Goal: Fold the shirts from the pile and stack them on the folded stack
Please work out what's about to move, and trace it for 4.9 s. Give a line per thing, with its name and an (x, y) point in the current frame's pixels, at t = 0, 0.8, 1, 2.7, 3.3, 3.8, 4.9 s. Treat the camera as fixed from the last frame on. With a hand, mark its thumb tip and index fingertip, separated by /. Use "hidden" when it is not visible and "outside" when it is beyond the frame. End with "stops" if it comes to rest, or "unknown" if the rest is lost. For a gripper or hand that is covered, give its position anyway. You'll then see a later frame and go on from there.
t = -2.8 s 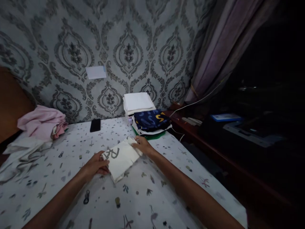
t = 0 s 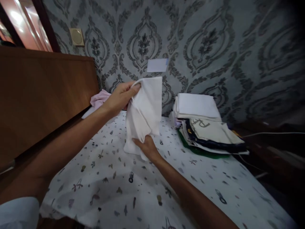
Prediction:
white tank top with black text: (144, 114) (133, 116) (132, 108) (146, 126) (145, 153) (139, 159) (140, 157)
left hand: (141, 85)/(138, 94) (103, 89)/(103, 86) (94, 92)/(89, 89) (115, 104)/(112, 104) (113, 151)/(109, 151) (129, 151)/(130, 148) (123, 135)/(125, 130)
right hand: (132, 138)/(132, 134) (177, 106)/(176, 104) (186, 105)/(182, 103) (180, 129)/(187, 127) (181, 164)/(187, 165) (162, 153)/(158, 150) (142, 184)/(137, 181)

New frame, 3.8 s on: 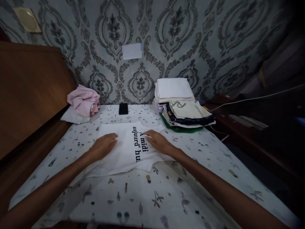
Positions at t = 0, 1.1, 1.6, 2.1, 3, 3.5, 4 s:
white tank top with black text: (126, 148) (127, 145) (127, 145) (130, 145) (118, 150) (116, 149) (121, 147)
left hand: (115, 142)/(117, 139) (108, 129)/(110, 123) (124, 173)/(132, 160) (134, 162)/(140, 162) (126, 124)/(124, 122) (126, 127)/(129, 126) (144, 126)/(147, 121)
right hand: (147, 137)/(143, 135) (130, 169)/(125, 167) (149, 170)/(146, 173) (171, 156)/(172, 153) (127, 155)/(122, 147) (124, 153)/(121, 150) (121, 165)/(122, 150)

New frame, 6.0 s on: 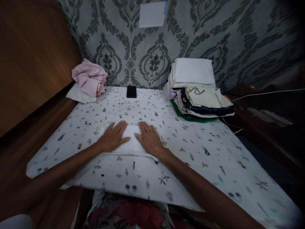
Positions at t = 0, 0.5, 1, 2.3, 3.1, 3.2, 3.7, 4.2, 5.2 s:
white tank top with black text: (131, 140) (120, 140) (133, 137) (145, 144) (141, 145) (146, 144) (280, 72) (206, 93) (204, 94)
left hand: (130, 137)/(130, 125) (108, 129)/(104, 125) (118, 123)/(111, 121) (152, 164)/(150, 144) (139, 136)/(135, 132) (146, 133)/(142, 131) (148, 130)/(144, 134) (149, 130)/(144, 136) (143, 129)/(143, 131)
right hand: (135, 133)/(137, 124) (134, 137)/(137, 125) (116, 155)/(112, 141) (132, 129)/(129, 125) (144, 137)/(145, 130) (151, 138)/(153, 131) (302, 69)/outside (199, 99)/(196, 94) unknown

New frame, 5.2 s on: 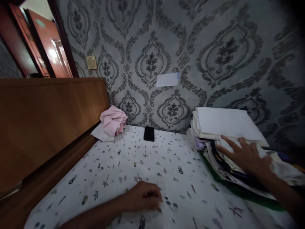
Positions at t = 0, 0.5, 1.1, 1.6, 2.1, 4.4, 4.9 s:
pink polo shirt with badge: (121, 128) (121, 128) (121, 128) (111, 129) (119, 168) (167, 169) (163, 149)
pale pink garment: (113, 119) (113, 119) (111, 114) (111, 113) (115, 120) stops
left hand: (160, 200)/(159, 201) (120, 135)/(121, 135) (110, 125)/(115, 122) (108, 123)/(114, 120) (114, 141)/(117, 139) unknown

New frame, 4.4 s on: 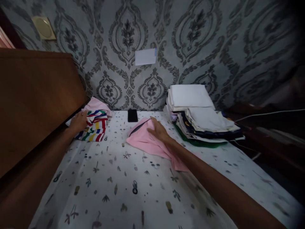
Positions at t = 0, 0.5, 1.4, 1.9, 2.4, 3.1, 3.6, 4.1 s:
pink polo shirt with badge: (152, 141) (149, 124) (136, 157) (137, 158) (132, 181) (130, 178) (132, 164) (129, 163)
right hand: (149, 128)/(149, 121) (142, 95)/(147, 98) (176, 139)/(173, 137) (153, 219)/(147, 192) (189, 217)/(181, 213) (155, 133)/(155, 133) (162, 125)/(161, 123) (179, 192)/(173, 178)

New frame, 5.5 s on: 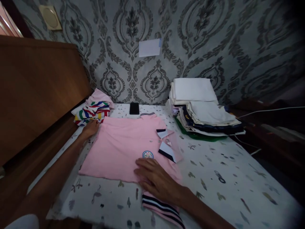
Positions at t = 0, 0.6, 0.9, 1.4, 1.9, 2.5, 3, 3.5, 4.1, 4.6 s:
left hand: (99, 123)/(98, 123) (109, 118)/(111, 115) (116, 134)/(120, 131) (93, 126)/(93, 126) (97, 133)/(100, 129) (88, 162)/(80, 167) (88, 157)/(86, 154) (112, 136)/(109, 129) (115, 120)/(116, 117) (109, 120)/(109, 120)
right hand: (140, 181)/(134, 173) (141, 189)/(131, 180) (141, 187)/(132, 176) (140, 188)/(132, 180) (140, 190)/(133, 180) (161, 216)/(156, 203) (165, 205)/(158, 198) (144, 164)/(140, 151) (151, 116)/(155, 113) (160, 116)/(163, 116)

